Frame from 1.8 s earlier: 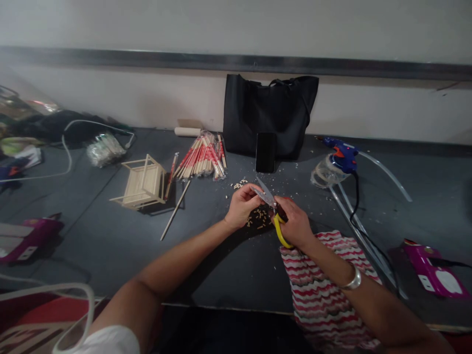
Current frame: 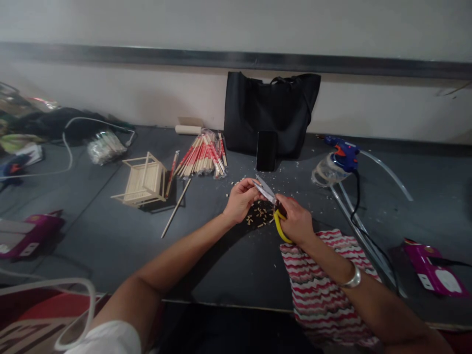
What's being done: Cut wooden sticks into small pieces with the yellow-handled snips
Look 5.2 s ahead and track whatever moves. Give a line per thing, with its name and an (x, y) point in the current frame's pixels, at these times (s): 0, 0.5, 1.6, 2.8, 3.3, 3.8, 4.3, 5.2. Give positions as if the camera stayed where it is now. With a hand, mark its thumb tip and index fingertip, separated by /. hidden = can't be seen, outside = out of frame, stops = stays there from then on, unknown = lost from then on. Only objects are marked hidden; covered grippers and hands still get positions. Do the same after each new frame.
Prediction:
left hand: (265, 188)/(258, 187) (260, 185)/(253, 184) (263, 190)/(250, 185) (261, 190)/(252, 179) stops

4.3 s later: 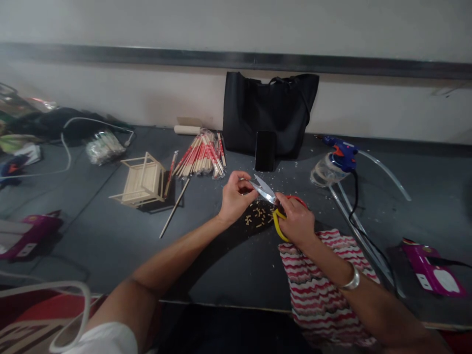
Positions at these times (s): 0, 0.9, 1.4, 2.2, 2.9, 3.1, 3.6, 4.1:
yellow-handled snips: (276, 204) (277, 203) (276, 203) (276, 203) (281, 201) (284, 200) (283, 198) (287, 195)
small wooden stick piece: (255, 186) (256, 186) (255, 186) (255, 186) (252, 184) (244, 181) (244, 183) hidden
left hand: (258, 191)/(249, 180) (260, 191)/(249, 180) (258, 193)/(248, 181) (260, 192)/(247, 181) (252, 185)/(248, 181) (240, 183)/(242, 181) (242, 184)/(244, 188) (251, 206)/(251, 204)
right hand: (279, 209)/(272, 194) (280, 210)/(273, 194) (279, 210)/(273, 195) (279, 208)/(273, 195) (278, 203)/(276, 193) (278, 201)/(278, 192) (279, 201)/(279, 192) (282, 198)/(283, 189)

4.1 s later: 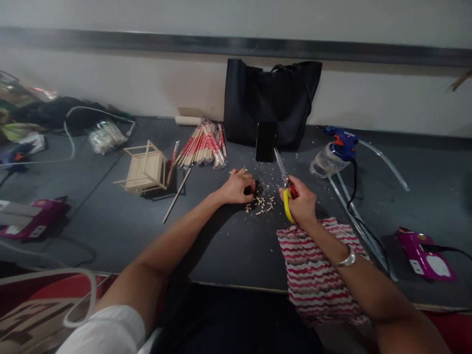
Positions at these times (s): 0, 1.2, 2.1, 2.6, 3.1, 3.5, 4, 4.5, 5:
yellow-handled snips: (286, 185) (277, 195) stops
left hand: (250, 196)/(251, 194) (264, 179)/(259, 177) (266, 180)/(259, 178) (267, 179)/(263, 177) (266, 176)/(261, 179) (262, 170)/(259, 178) (265, 176)/(261, 179) stops
right hand: (281, 187)/(282, 179) (278, 198)/(272, 183) stops

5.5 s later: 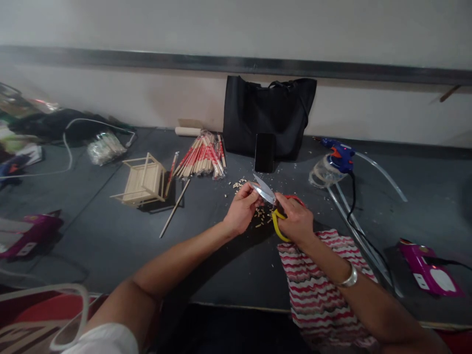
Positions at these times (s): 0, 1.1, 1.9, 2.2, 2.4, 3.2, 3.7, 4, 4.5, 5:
yellow-handled snips: (276, 206) (286, 194) (284, 196) (283, 195) (283, 196) (279, 203) (270, 211) stops
small wooden stick piece: hidden hidden hidden hidden hidden (255, 199) (250, 197) (250, 197) (249, 195) (247, 193)
left hand: (264, 189)/(258, 192) (239, 185)/(240, 187) (244, 206)/(246, 209) (245, 196)/(247, 198) (257, 210)/(260, 212) (257, 201)/(254, 202) (257, 201)/(252, 199) (258, 200)/(252, 199) (258, 198)/(253, 201) (254, 194)/(252, 199)
right hand: (279, 210)/(272, 195) (282, 199)/(282, 188) (281, 200)/(279, 189) (281, 200)/(279, 189) (281, 201)/(278, 189) (277, 206)/(272, 193) (275, 216)/(265, 199) stops

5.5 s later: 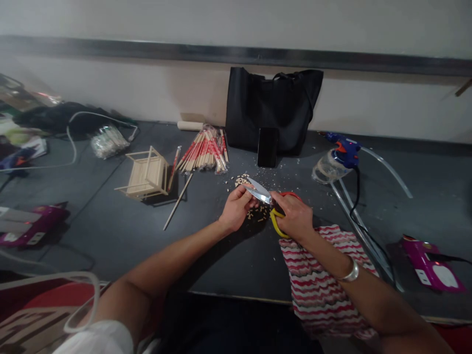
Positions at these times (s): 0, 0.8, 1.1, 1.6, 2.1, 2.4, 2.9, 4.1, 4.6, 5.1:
yellow-handled snips: (272, 205) (272, 204) (271, 205) (272, 205) (272, 206) (274, 203) (286, 193) (285, 195) stops
small wooden stick piece: (250, 188) (250, 188) (249, 188) (250, 188) (250, 189) (252, 187) (245, 178) hidden hidden hidden
left hand: (257, 189)/(253, 192) (258, 190)/(253, 194) (258, 190)/(252, 194) (257, 191)/(252, 193) (257, 190)/(252, 193) (256, 188)/(252, 194) (245, 180)/(244, 184) (260, 209)/(259, 211) (261, 211)/(258, 213) (263, 194)/(260, 197)
right hand: (276, 208)/(267, 193) (275, 208)/(267, 193) (275, 208)/(266, 194) (276, 209)/(267, 194) (274, 209)/(267, 196) (276, 206)/(270, 194) (283, 196)/(281, 188) (280, 198)/(279, 187) stops

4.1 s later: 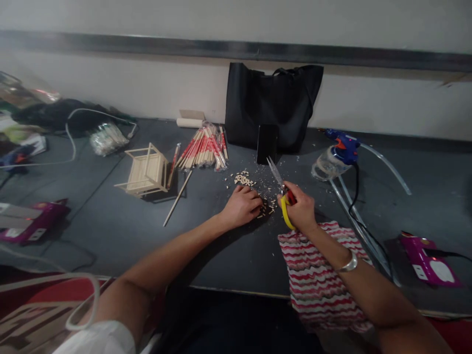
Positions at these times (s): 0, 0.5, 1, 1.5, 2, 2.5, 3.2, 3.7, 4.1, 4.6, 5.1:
yellow-handled snips: (284, 192) (284, 192) (281, 194) (276, 200) (274, 203) (278, 199) (275, 199) (275, 200) (279, 196) (276, 199) (275, 199)
small wooden stick piece: hidden hidden (261, 190) (260, 183) (258, 185) (260, 183) (255, 180) (255, 180) (257, 177) (257, 180) (256, 181)
left hand: (259, 206)/(258, 208) (261, 208)/(257, 210) (262, 191)/(259, 194) (266, 184)/(259, 187) (265, 187)/(259, 188) (264, 181)/(257, 187) (261, 181)/(255, 180) (262, 183)/(255, 180) (259, 178)/(252, 177) (264, 183)/(256, 180) (264, 185)/(250, 176)
right hand: (279, 196)/(278, 184) (279, 195)/(277, 185) (277, 197)/(275, 185) (275, 204)/(269, 190) (274, 206)/(268, 192) (277, 201)/(272, 190) stops

